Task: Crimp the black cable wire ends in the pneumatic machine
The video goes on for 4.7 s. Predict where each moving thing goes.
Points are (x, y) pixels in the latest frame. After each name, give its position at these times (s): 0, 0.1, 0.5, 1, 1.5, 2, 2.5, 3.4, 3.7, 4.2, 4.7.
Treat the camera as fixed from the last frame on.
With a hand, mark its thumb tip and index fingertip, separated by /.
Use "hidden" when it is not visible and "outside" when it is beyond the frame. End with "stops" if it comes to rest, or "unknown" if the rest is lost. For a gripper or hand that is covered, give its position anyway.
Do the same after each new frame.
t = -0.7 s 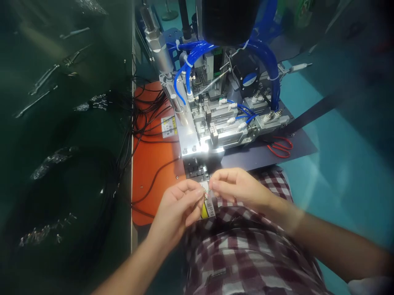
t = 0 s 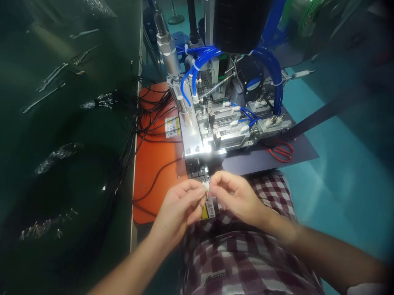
black cable with colored wire ends: (207, 190) (205, 191) (206, 190) (205, 191) (206, 194) (211, 197) (216, 205) (215, 205) (211, 196) (205, 176) (205, 175)
left hand: (206, 187)/(204, 197) (204, 186)/(203, 196) (206, 186)/(202, 197) (206, 186)/(204, 196) (207, 188)/(204, 199) (211, 195)/(207, 204) (217, 202)/(211, 207) (216, 203)/(210, 210) (212, 195)/(206, 203) (204, 172)/(201, 183) (205, 171)/(203, 181)
right hand: (208, 188)/(211, 193) (207, 188)/(210, 195) (211, 184)/(216, 191) (205, 189)/(211, 194) (209, 189)/(212, 194) (207, 188)/(212, 195) (211, 193)/(215, 200) (215, 190)/(218, 196) (210, 193)/(216, 197) (206, 173)/(210, 178) (206, 174)/(209, 178)

